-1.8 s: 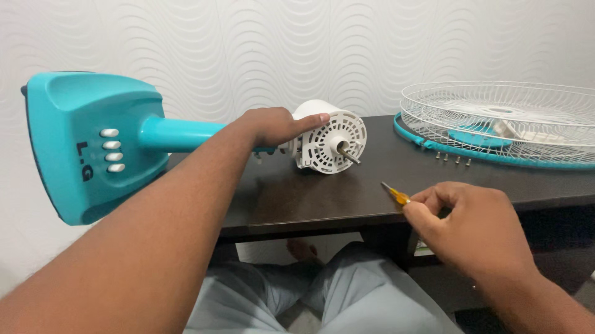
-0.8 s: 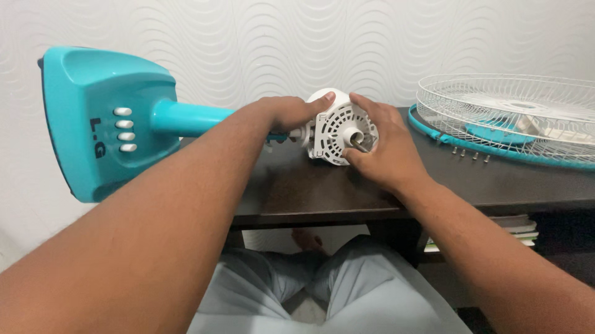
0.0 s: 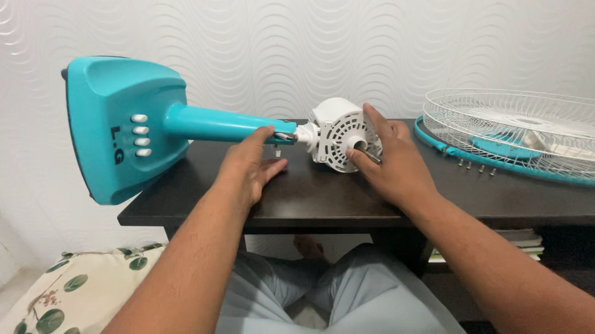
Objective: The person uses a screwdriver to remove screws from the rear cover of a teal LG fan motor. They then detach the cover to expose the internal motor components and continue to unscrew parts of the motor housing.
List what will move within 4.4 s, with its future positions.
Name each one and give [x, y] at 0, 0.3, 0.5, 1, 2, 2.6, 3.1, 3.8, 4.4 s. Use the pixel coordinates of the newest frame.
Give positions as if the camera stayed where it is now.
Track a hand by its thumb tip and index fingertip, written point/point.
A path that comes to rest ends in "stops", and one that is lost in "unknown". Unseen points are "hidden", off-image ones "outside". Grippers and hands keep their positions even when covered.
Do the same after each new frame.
teal LG fan body with white motor: [188, 122] [185, 112] [184, 101] [187, 93] [174, 120] [181, 116] [184, 117] [183, 116] [192, 115]
white round vented motor cover: [350, 142] [346, 136] [353, 138] [354, 136] [324, 150] [324, 153] [323, 155] [323, 151] [318, 159]
left hand: [271, 126]/[270, 136] [272, 110]/[274, 116] [279, 110]/[276, 110] [271, 87]/[278, 106] [256, 114]/[260, 125] [260, 115]/[264, 127] stops
right hand: [351, 154]/[370, 105] [347, 143]/[387, 88] [355, 134]/[397, 99] [359, 128]/[383, 116] [340, 145]/[352, 130] [338, 147]/[355, 135] [340, 148]/[356, 135] [403, 157]/[416, 142] [408, 136]/[403, 151]

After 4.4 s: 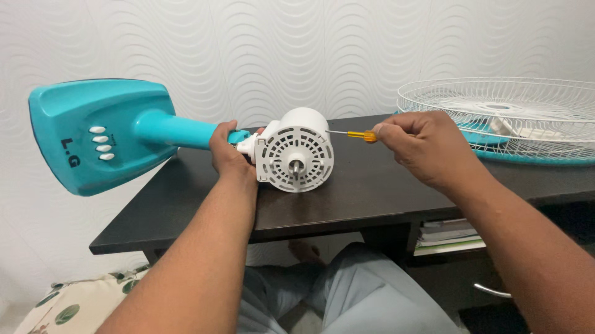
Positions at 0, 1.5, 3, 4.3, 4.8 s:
yellow-handled screwdriver: [367, 136] [347, 130] hidden [342, 137] [345, 142]
white round vented motor cover: [296, 160] [293, 161] [306, 155] [301, 155] [306, 151]
right hand: [378, 129]/[375, 144] [344, 124]/[358, 126] [335, 192]/[353, 149] [318, 154]/[338, 141] [329, 140]/[344, 161]

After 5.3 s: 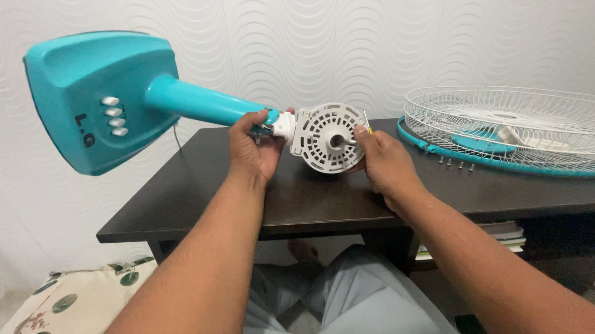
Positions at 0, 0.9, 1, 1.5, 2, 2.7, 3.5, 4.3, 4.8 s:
teal LG fan body with white motor: [173, 96] [183, 70] [187, 71] [162, 101] [164, 110] [165, 110] [167, 111] [171, 113] [166, 117]
yellow-handled screwdriver: [369, 130] [361, 119] [360, 123] [360, 149] [361, 161] [371, 156] [369, 153] [371, 143] [368, 143]
white round vented motor cover: [332, 138] [320, 120] [317, 122] [315, 119] [309, 113] [310, 114] [310, 115] [304, 120] [298, 122]
left hand: [262, 115]/[264, 112] [255, 103]/[288, 102] [262, 98]/[296, 102] [271, 95]/[283, 98] [267, 96]/[278, 100] [266, 97]/[277, 99] [266, 97]/[277, 98] [262, 97]/[272, 100] [259, 106]/[270, 101]
right hand: [361, 129]/[356, 153] [357, 114]/[332, 141] [354, 115]/[327, 142] [369, 129]/[348, 147] [369, 162]/[362, 168] [368, 163]/[366, 152] [367, 155]/[364, 152] [367, 148]/[368, 145] [360, 150]/[360, 143]

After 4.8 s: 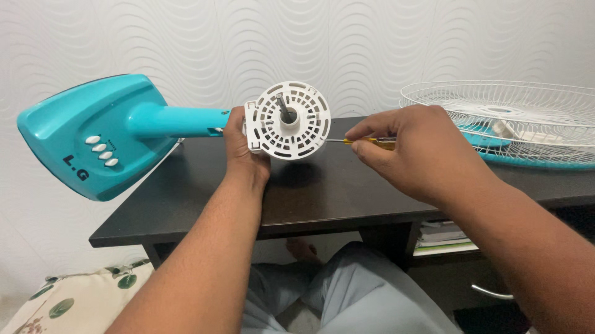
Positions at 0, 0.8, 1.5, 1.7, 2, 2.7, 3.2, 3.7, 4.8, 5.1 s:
teal LG fan body with white motor: [153, 122] [157, 118] [157, 122] [159, 121] [159, 120] [160, 118] [161, 110] [163, 116] [158, 122] [157, 126]
yellow-handled screwdriver: [361, 141] [360, 149] [361, 138] [361, 138] [359, 134] [341, 123] [349, 129] [349, 140] [359, 159] [360, 155]
white round vented motor cover: [290, 121] [289, 124] [286, 125] [287, 125] [286, 126] [286, 128] [289, 134] [285, 130] stops
left hand: [249, 106]/[261, 100] [247, 110]/[255, 106] [247, 113]/[254, 107] [247, 114]/[255, 107] [249, 114]/[256, 108] [247, 112]/[257, 107] [251, 114]/[254, 113] stops
right hand: [353, 148]/[353, 142] [358, 161]/[350, 152] [353, 149]/[350, 136] [350, 149]/[348, 137] [351, 150]/[348, 135] [348, 143]/[338, 128] [341, 146]/[335, 136] [346, 142]/[347, 143] [355, 165]/[355, 159] [354, 159]/[350, 150]

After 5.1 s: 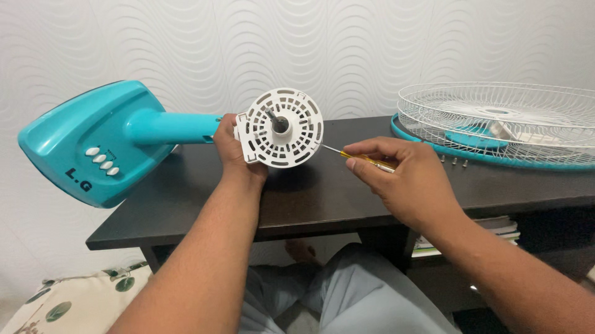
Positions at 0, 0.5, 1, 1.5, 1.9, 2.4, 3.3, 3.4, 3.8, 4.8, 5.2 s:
teal LG fan body with white motor: [153, 128] [154, 129] [155, 128] [156, 126] [157, 128] [154, 128] [142, 129] [138, 129] [131, 114] [147, 126] [147, 123]
yellow-handled screwdriver: [355, 159] [356, 156] [357, 152] [356, 137] [351, 149] [343, 157] [338, 146] [331, 146] [335, 144] [335, 139] [338, 140]
right hand: [350, 163]/[346, 154] [347, 159]/[346, 155] [350, 156]/[346, 147] [349, 150]/[344, 142] [344, 156]/[348, 153] [343, 159]/[343, 163] [334, 149]/[338, 151] [339, 150]/[338, 149] [344, 137]/[343, 141] [326, 122]/[339, 139] [328, 123]/[347, 142]

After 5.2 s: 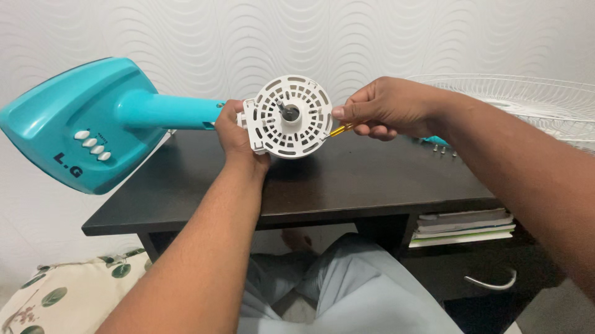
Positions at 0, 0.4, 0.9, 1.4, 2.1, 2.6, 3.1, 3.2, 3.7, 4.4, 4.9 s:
teal LG fan body with white motor: [143, 109] [148, 120] [145, 119] [143, 119] [146, 116] [145, 121] [147, 118] [146, 118] [148, 117] [151, 109] [151, 110]
yellow-handled screwdriver: [341, 129] [359, 120] [375, 65] [338, 67] [340, 66] [303, 62] [308, 57] [305, 62] [308, 57] [314, 58] hidden
right hand: [331, 112]/[351, 131] [361, 108]/[358, 110] [380, 100]/[358, 104] [274, 168]/[328, 74] [282, 160]/[325, 75] [280, 158]/[301, 69] [287, 158]/[303, 66] [285, 159]/[306, 67] [278, 156]/[305, 68] [275, 150]/[315, 72] [288, 167]/[328, 69]

